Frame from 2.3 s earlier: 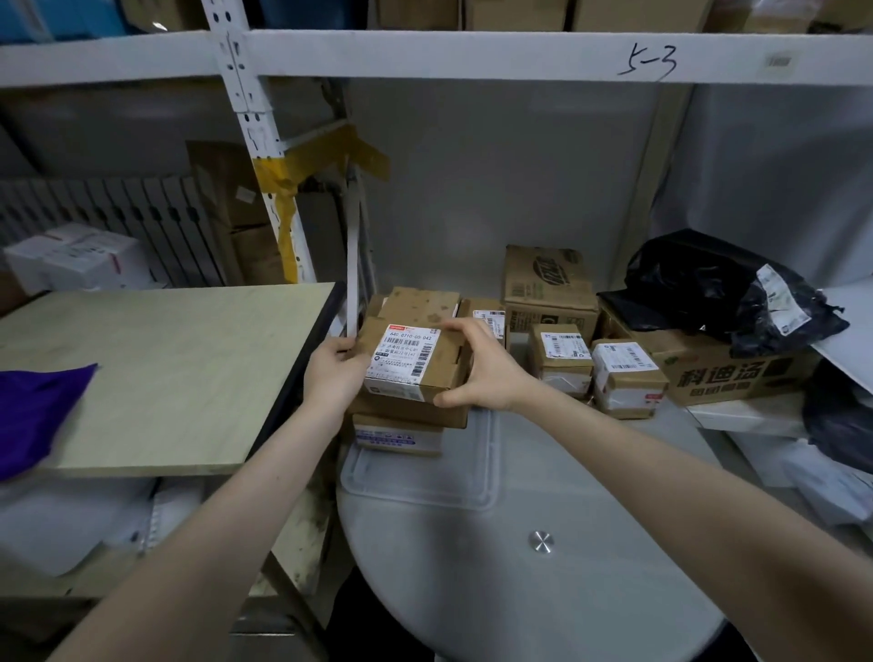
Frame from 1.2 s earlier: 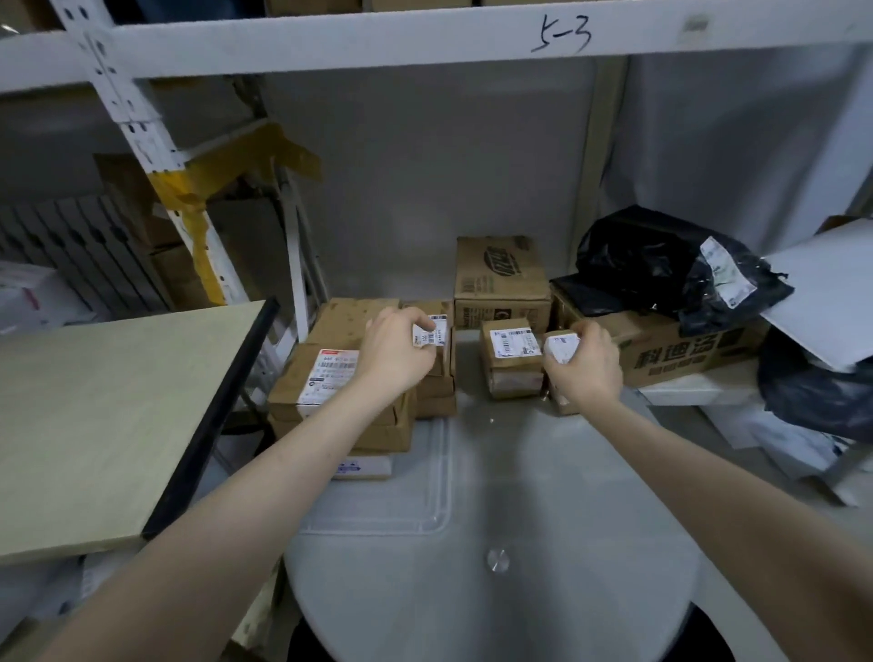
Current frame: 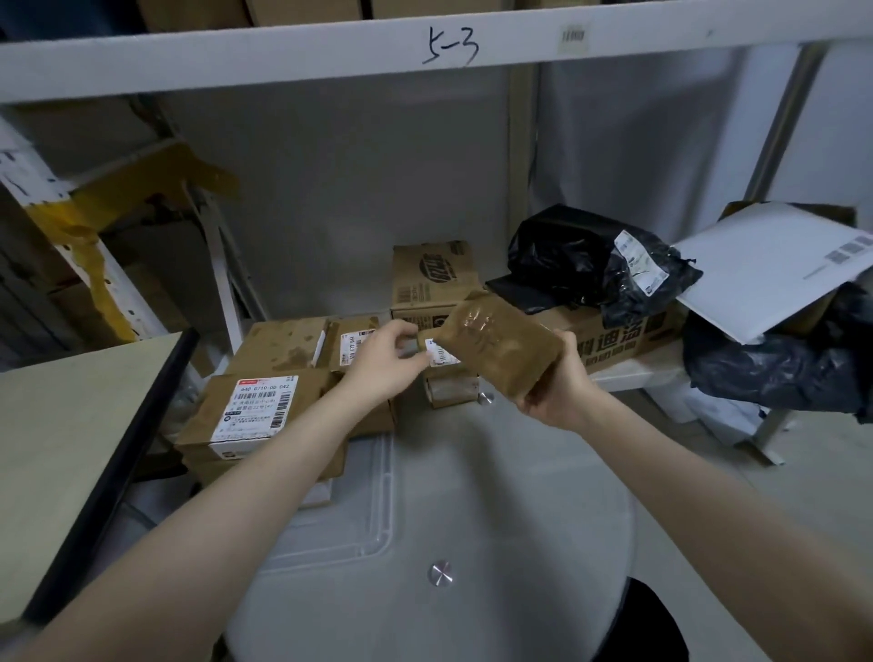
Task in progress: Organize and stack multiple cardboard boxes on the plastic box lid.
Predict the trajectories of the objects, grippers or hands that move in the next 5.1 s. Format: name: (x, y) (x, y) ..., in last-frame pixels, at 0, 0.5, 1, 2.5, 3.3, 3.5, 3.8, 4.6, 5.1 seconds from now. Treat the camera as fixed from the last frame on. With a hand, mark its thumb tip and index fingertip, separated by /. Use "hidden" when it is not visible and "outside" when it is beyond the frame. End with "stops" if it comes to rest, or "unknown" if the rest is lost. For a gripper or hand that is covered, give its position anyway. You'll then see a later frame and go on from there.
small taped cardboard box with white label: (499, 344) (419, 411) (415, 443) (363, 465) stops
small taped cardboard box with white label: (447, 371) (447, 371) (447, 371) (435, 366) (445, 356) (445, 344) (466, 339) (425, 375) (411, 405)
left hand: (431, 349)/(416, 326) (399, 410)/(389, 383) (276, 446)/(269, 400) (290, 419)/(297, 374) (349, 377)/(357, 364) (353, 378)/(358, 366) (352, 385)/(358, 369) (405, 380)/(376, 342) (434, 418)/(331, 287)
right hand: (540, 331)/(503, 351) (456, 372)/(423, 421) (416, 436)/(444, 433) (427, 394)/(436, 372) (431, 356)/(469, 345) (456, 334)/(475, 333) (490, 331)/(477, 342) (457, 351)/(405, 418) (454, 373)/(407, 413)

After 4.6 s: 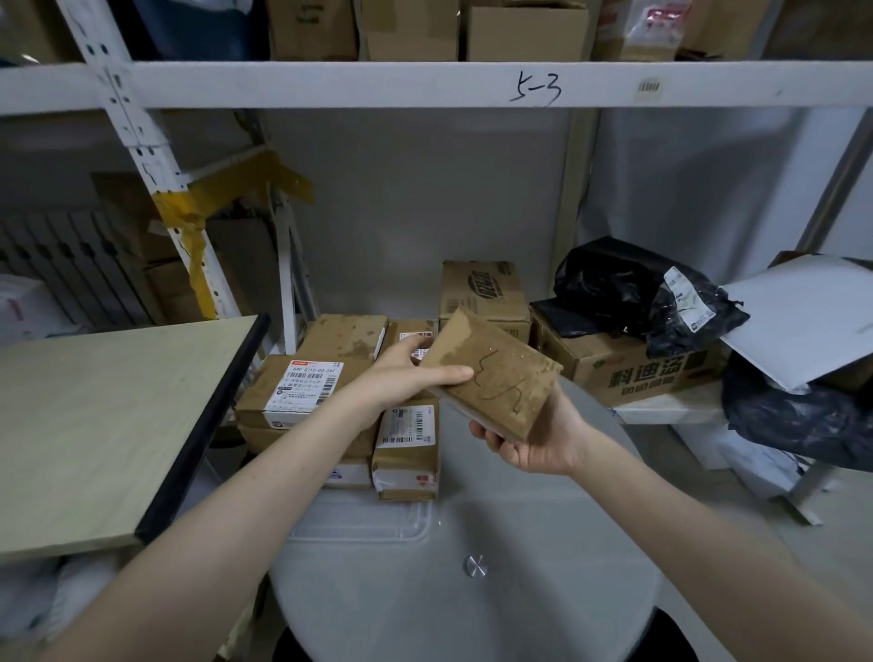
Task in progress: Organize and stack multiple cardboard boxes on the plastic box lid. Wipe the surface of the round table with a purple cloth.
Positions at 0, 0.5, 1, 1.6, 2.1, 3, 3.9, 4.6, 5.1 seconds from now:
small taped cardboard box with white label: (490, 373) (478, 396) (511, 369) (443, 394) (457, 401) (407, 409) (412, 419) stops
purple cloth: outside outside outside outside outside outside outside outside (11, 411)
left hand: (476, 374)/(443, 340) (501, 409)/(420, 285) (407, 373)/(390, 341) (408, 394)/(406, 379) (385, 398)/(393, 382) (322, 422)/(324, 397) (253, 397)/(260, 385) outside (93, 361)/(119, 364)
right hand: (517, 356)/(464, 411) (513, 375)/(465, 407) (546, 370)/(476, 400) (484, 428)/(477, 377) (476, 418)/(457, 401) (413, 386)/(430, 412) (356, 385)/(361, 357) (161, 430)/(148, 433) (161, 409)/(190, 394)

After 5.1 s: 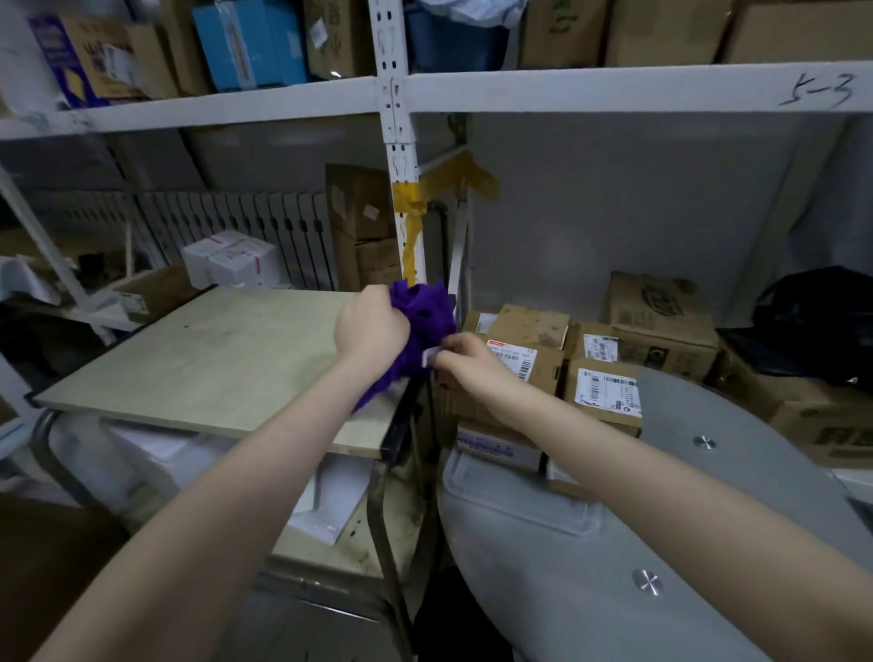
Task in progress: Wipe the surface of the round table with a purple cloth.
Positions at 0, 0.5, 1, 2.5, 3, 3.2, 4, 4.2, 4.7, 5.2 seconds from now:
purple cloth: (416, 328) (798, 368) outside (720, 405) (774, 426) (731, 440) (735, 338) (708, 360) (720, 410) (828, 477)
left hand: (381, 307)/(393, 313) (519, 296)/(534, 286) (709, 382)/(729, 352) (639, 363)/(622, 352) (642, 447)/(665, 406) (615, 433)/(656, 400) (652, 379)/(624, 366) (656, 382)/(625, 370) (652, 379)/(624, 364) (664, 394)/(651, 366)
right hand: (420, 355)/(429, 349) (576, 348)/(571, 338) (732, 375)/(727, 365) (660, 447)/(630, 423) (740, 463)/(733, 435) (672, 472)/(649, 448) (699, 373)/(705, 349) (669, 395)/(674, 370) (680, 449)/(648, 425) (800, 497)/(765, 467)

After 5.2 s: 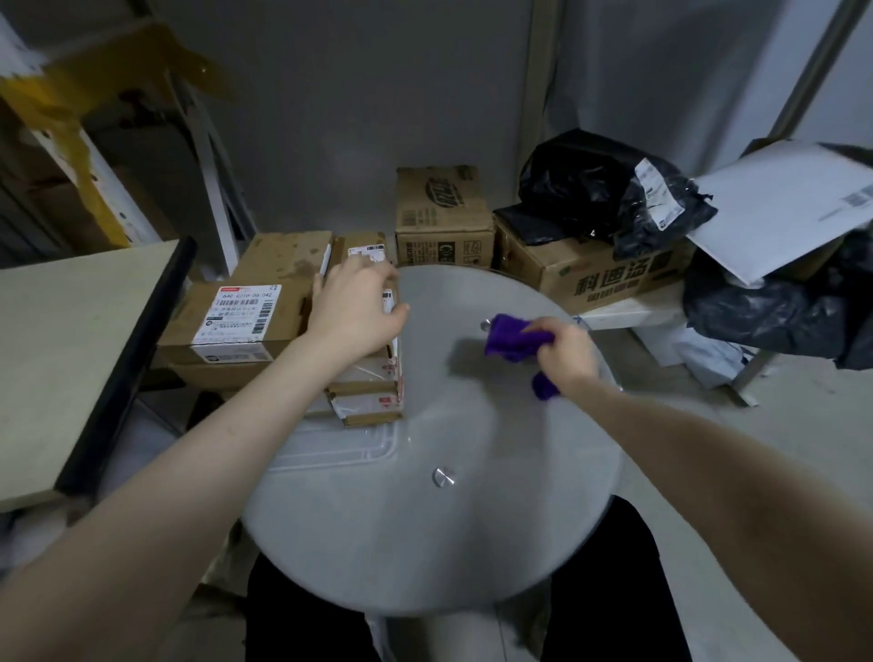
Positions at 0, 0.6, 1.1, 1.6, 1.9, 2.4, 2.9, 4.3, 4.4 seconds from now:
purple cloth: (525, 347) (463, 426) (545, 365) (462, 369) (479, 337) (448, 314) (486, 311) (511, 429) (496, 446)
clear plastic box lid: (334, 441) (334, 441) (334, 441) (302, 438) (300, 402) (318, 389) (325, 397) stops
left hand: (407, 300)/(395, 272) (396, 328)/(388, 304) (392, 353)/(397, 349) (378, 448)/(375, 436) (344, 417)/(365, 404) (372, 395)/(390, 381) (386, 396)/(404, 383) (388, 436)/(402, 423) (390, 435)/(405, 420)
right hand: (548, 353)/(522, 336) (476, 426)/(457, 406) (542, 385)/(535, 357) (465, 363)/(454, 352) (487, 329)/(477, 312) (446, 309)/(431, 301) (488, 315)/(474, 297) (518, 445)/(487, 413) (499, 463)/(467, 427)

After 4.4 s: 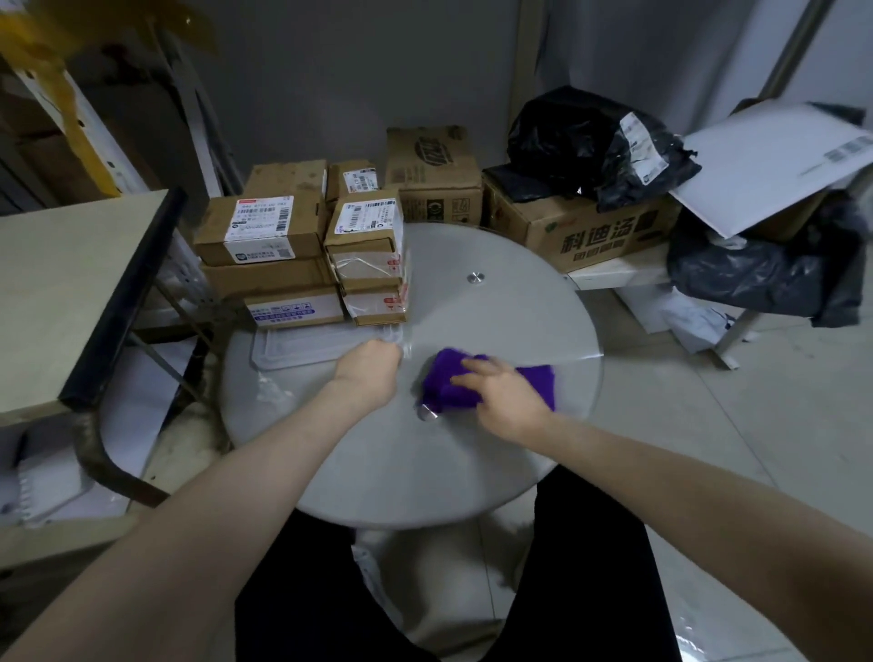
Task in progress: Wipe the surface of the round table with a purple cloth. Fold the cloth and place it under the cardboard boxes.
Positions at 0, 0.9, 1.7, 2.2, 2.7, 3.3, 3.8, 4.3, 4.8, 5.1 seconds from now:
purple cloth: (477, 382) (530, 310) (493, 237) (441, 252) (452, 302) (407, 408) (462, 451) (514, 402) (417, 375) (381, 355)
left hand: (377, 372)/(391, 361) (393, 332)/(398, 324) (392, 327)/(401, 321) (397, 327)/(405, 307) (400, 325)/(409, 303) (376, 355)/(389, 346) (381, 380)/(398, 372) (397, 384)/(418, 383) (364, 320)/(360, 335) (365, 326)/(359, 313)
right hand: (480, 397)/(450, 366) (538, 307)/(518, 282) (478, 244)/(485, 227) (440, 262)/(425, 251) (448, 317)/(426, 299) (400, 441)/(368, 414) (476, 480)/(441, 464) (515, 424)/(485, 397) (428, 366)/(429, 365) (395, 312)/(377, 339)

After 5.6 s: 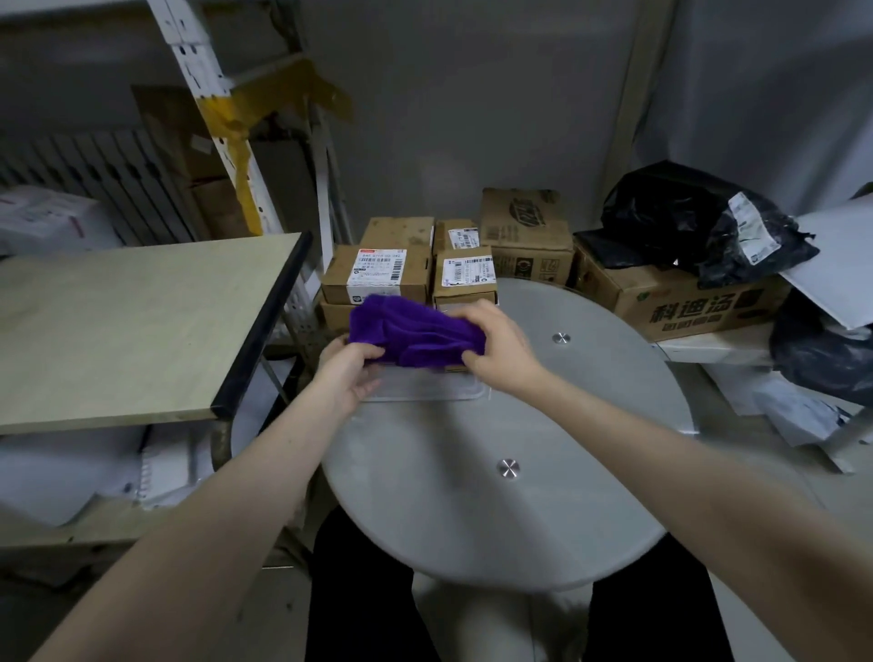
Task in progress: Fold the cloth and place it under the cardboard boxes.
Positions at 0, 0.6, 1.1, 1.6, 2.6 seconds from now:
purple cloth: (415, 334) (397, 359) (401, 367) (399, 359) (414, 376)
left hand: (382, 354)/(374, 335) (376, 365)/(355, 346) (369, 374)/(365, 364) (358, 349)/(349, 342) (423, 382)/(433, 356)
right hand: (466, 355)/(444, 322) (435, 377)/(416, 376) (444, 394)/(443, 352) (432, 344)/(450, 334) (477, 342)/(490, 337)

